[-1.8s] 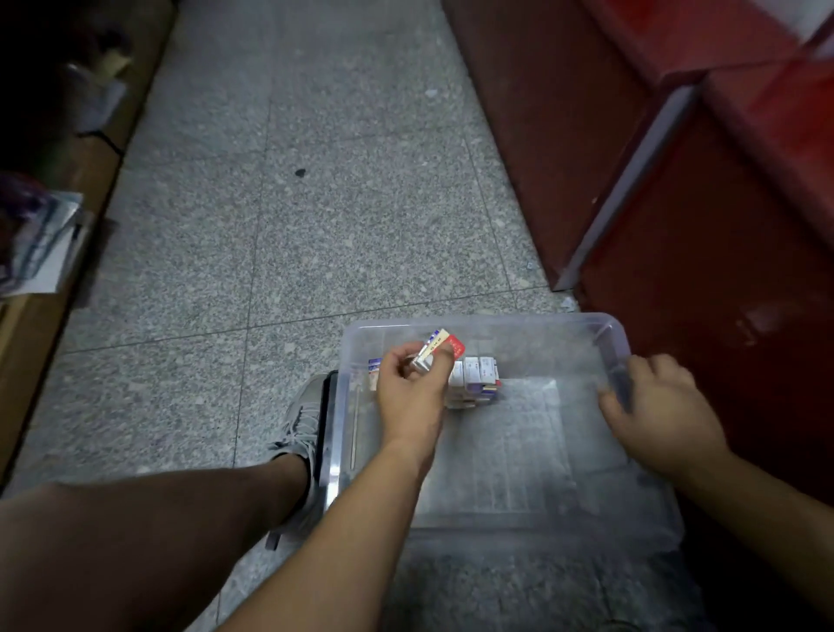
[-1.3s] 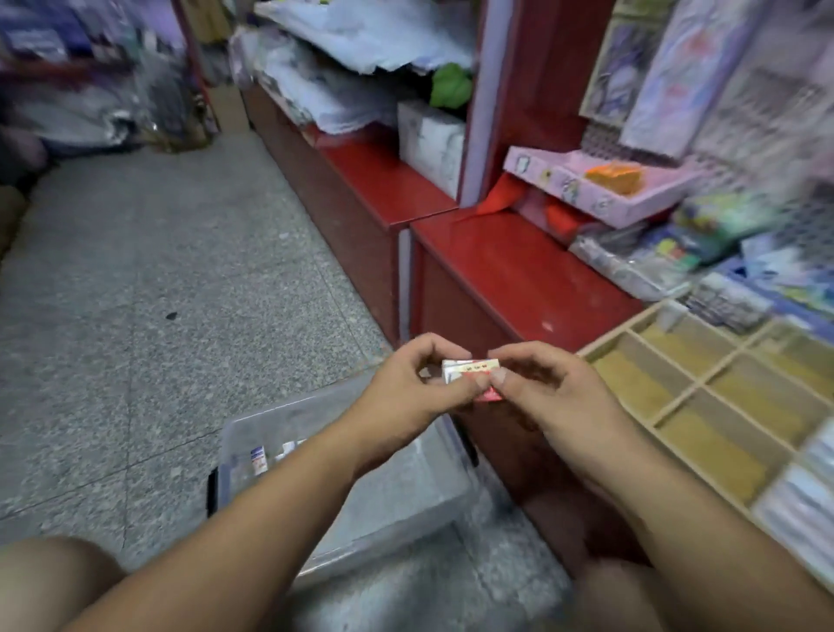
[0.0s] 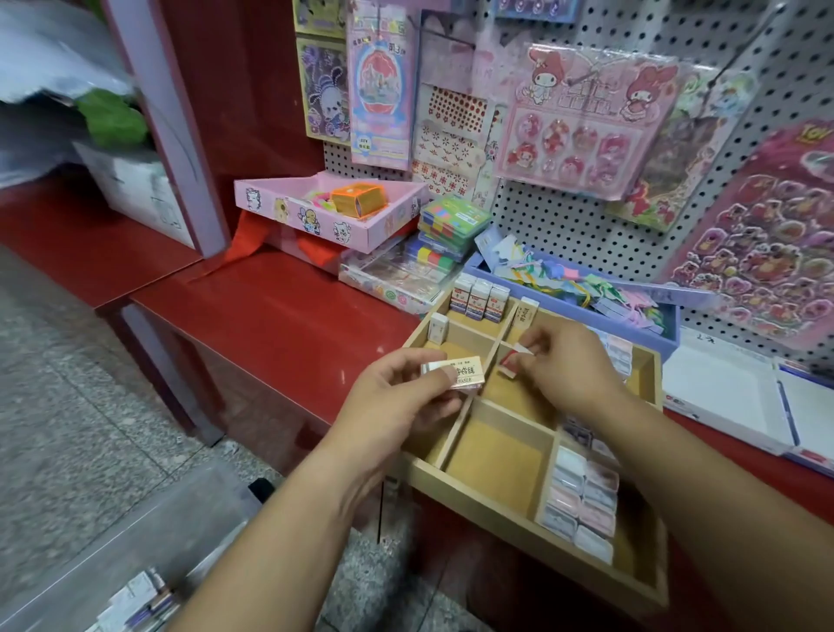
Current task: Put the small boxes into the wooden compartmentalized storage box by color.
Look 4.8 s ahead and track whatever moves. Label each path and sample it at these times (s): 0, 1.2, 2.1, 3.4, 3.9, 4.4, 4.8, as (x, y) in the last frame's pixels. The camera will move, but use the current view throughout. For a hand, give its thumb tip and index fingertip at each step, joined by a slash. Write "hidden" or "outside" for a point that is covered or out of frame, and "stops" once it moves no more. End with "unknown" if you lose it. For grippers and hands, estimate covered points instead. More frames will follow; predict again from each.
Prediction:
beige small box: (456, 373) (550, 321) (541, 320) (544, 319) (544, 319) hidden hidden
red and cream small box: hidden (474, 362) (476, 360) (524, 365) stops
blue and white small box: hidden hidden hidden (472, 362) (482, 356) (498, 304) (492, 310)
left hand: (452, 379)/(448, 366) (464, 373)/(466, 357) (465, 368)/(465, 354) (462, 373)/(460, 351) (475, 367)/(472, 353) (450, 368)/(452, 349) (451, 368)/(454, 349)
right hand: (508, 358)/(521, 351) (551, 316)/(554, 308) (534, 309)/(543, 314) (524, 358)/(527, 345) (492, 361)/(497, 356) (498, 302)/(505, 296) (501, 299)/(506, 290)

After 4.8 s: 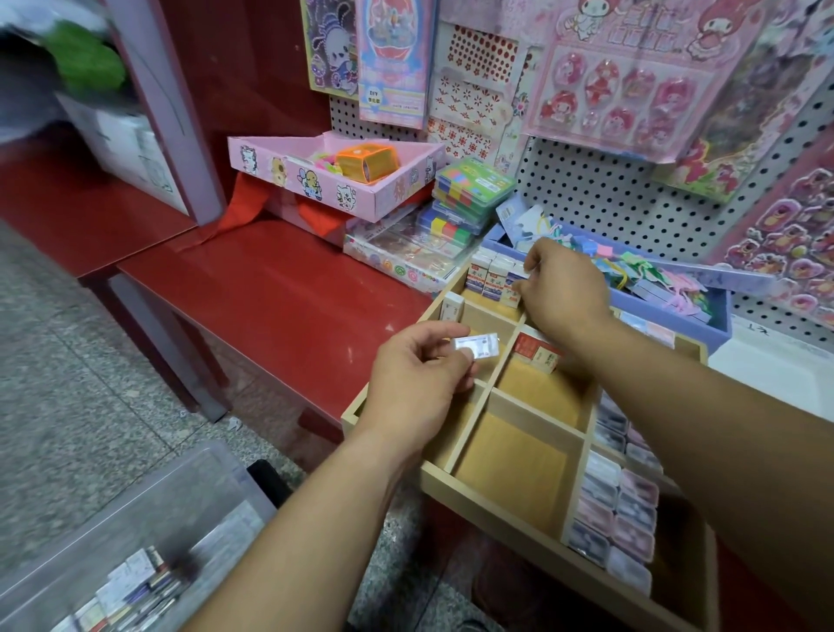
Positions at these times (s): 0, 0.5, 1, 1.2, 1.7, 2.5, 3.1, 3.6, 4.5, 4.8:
white small box: (477, 347) (464, 322) (468, 314) (468, 314) hidden hidden hidden hidden hidden hidden
left hand: (466, 356)/(470, 334) (451, 338)/(443, 313) (409, 363)/(400, 342) (411, 364)/(398, 345) (334, 378)/(326, 373) outside outside outside outside outside
right hand: (524, 277)/(530, 267) (470, 326)/(475, 316) (464, 308)/(472, 298) (462, 311)/(471, 292) (410, 348)/(421, 355) (222, 506)/(251, 479) (207, 517)/(240, 493) (210, 518)/(235, 492) (218, 521)/(237, 492) (208, 526)/(225, 517)

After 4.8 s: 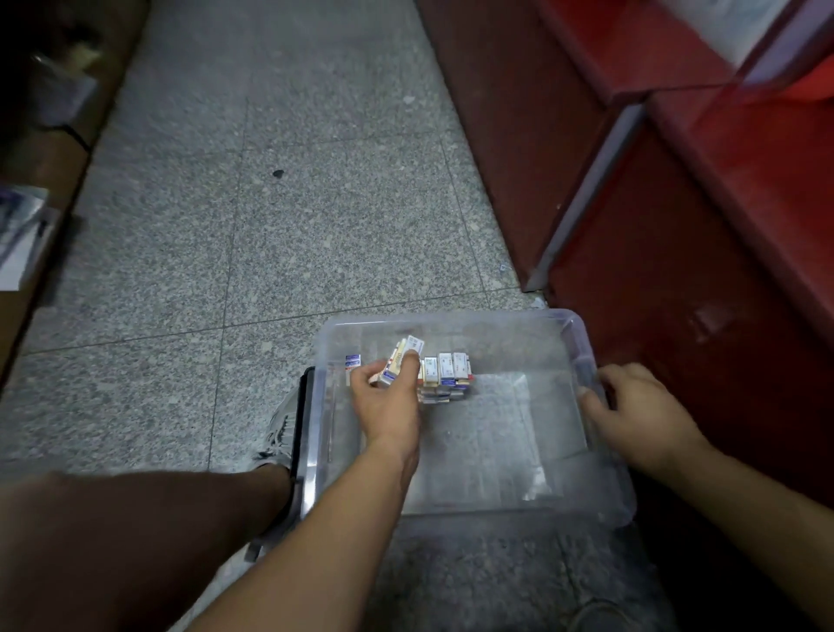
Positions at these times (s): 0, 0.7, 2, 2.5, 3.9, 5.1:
white small box: (405, 354) outside outside hidden outside outside
left hand: (416, 349)/(392, 361) outside outside outside outside outside
right hand: (581, 392)/(589, 394) outside outside outside outside outside

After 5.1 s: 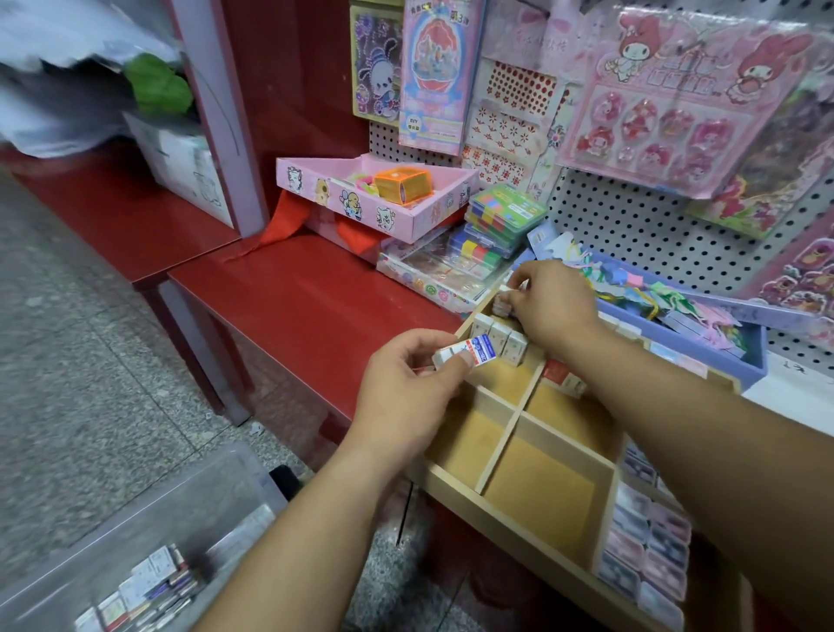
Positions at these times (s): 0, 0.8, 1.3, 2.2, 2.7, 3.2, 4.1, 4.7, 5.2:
blue and white small box: (467, 352) (472, 344) (526, 306) stops
beige small box: hidden hidden (461, 354) (483, 354) (621, 351) (580, 327) stops
beige small box: hidden hidden hidden hidden (499, 380) (502, 381) (520, 354) (597, 331) (600, 335)
left hand: (470, 352)/(464, 345) (487, 346)/(469, 345) (461, 358)/(462, 343) (501, 367)/(480, 348) (496, 383)/(497, 370) (500, 382)/(502, 366) (480, 370)/(477, 361) (445, 376)/(433, 357) (445, 375)/(434, 359)
right hand: (507, 288)/(512, 286) (480, 341)/(488, 344) (523, 299)/(533, 291) (494, 348)/(502, 349) (634, 342)/(644, 341) (574, 321)/(585, 310) (533, 354)/(542, 341) (603, 328)/(604, 318) (611, 334)/(619, 332)

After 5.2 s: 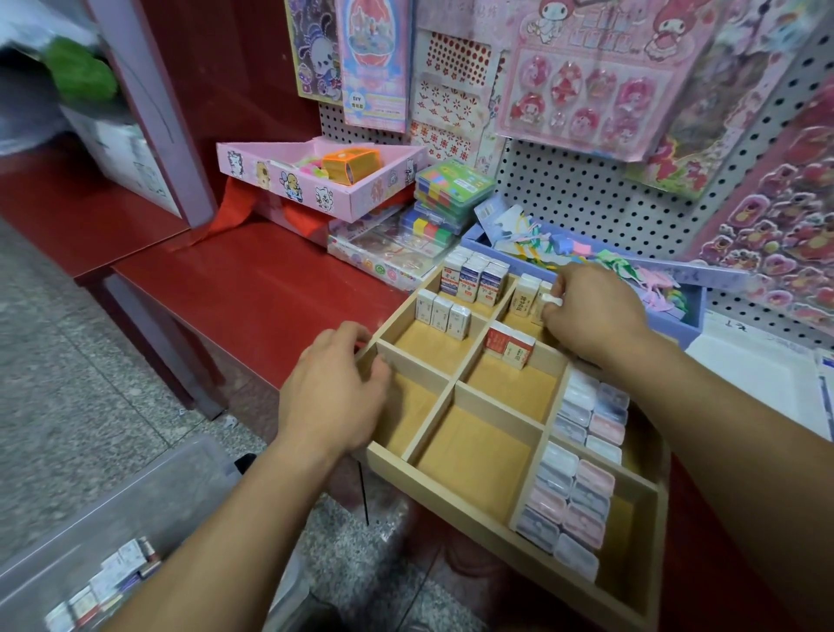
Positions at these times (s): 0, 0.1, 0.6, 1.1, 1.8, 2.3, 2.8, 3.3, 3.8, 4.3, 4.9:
white small box: hidden hidden hidden hidden (57, 619) (61, 617) (59, 616) outside (88, 512) (388, 435) (455, 348)
left hand: (382, 350)/(373, 335) (383, 350)/(372, 334) (387, 345)/(377, 335) (46, 621)/(31, 623) (61, 616)/outside (73, 609)/outside (70, 611)/outside outside (111, 542)/(88, 489) (389, 474)/(376, 405) (426, 365)/(412, 349)
right hand: (555, 303)/(563, 300) (552, 294)/(558, 290) (463, 300)/(472, 308) (187, 503)/(211, 495) (199, 499)/(220, 481) (207, 504)/(220, 476) (206, 504)/(223, 475) (200, 507)/(217, 482) (120, 517)/(110, 494) (414, 425)/(407, 421) (468, 339)/(455, 348)

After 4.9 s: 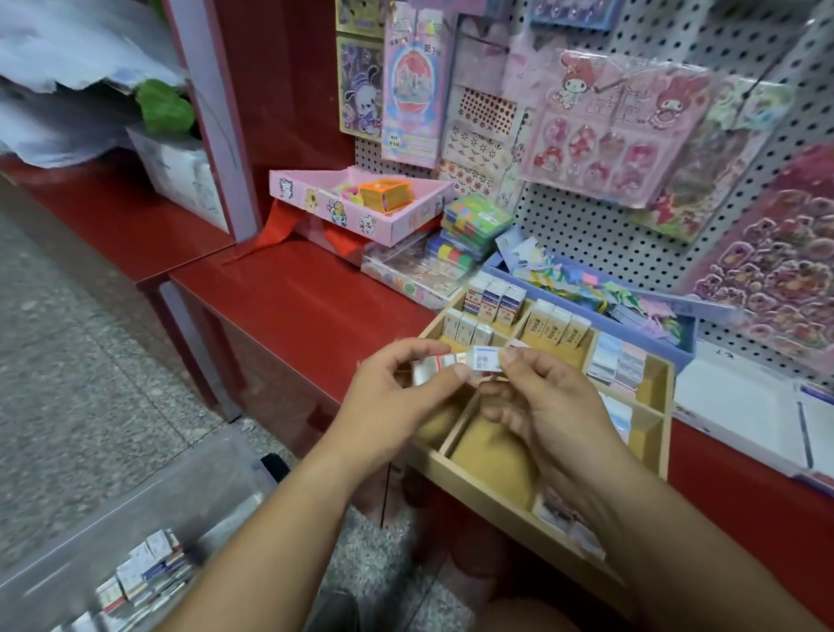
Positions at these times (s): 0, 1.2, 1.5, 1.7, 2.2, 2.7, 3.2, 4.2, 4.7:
white small box: (489, 358) (450, 321) (452, 316) (452, 317) (449, 321) stops
red and cream small box: (440, 366) (403, 336) (405, 333) (410, 330) (449, 334) (540, 348) (553, 375) hidden hidden
red and cream small box: hidden hidden hidden hidden (416, 342) (443, 344) (459, 357) (474, 359) (516, 366)
left hand: (467, 371)/(453, 357) (410, 329)/(397, 328) (411, 329)/(398, 326) (417, 327)/(405, 324) (440, 352)/(428, 327) (452, 351)/(444, 335) (466, 364)/(460, 347) (481, 380)/(469, 350) (454, 368)/(456, 348)
right hand: (500, 351)/(487, 358) (444, 318)/(451, 310) (440, 318)/(454, 300) (435, 300)/(434, 321) (454, 333)/(450, 334) (545, 339)/(552, 336) (554, 367)/(558, 356) (483, 358)/(482, 356) (504, 366)/(522, 358)

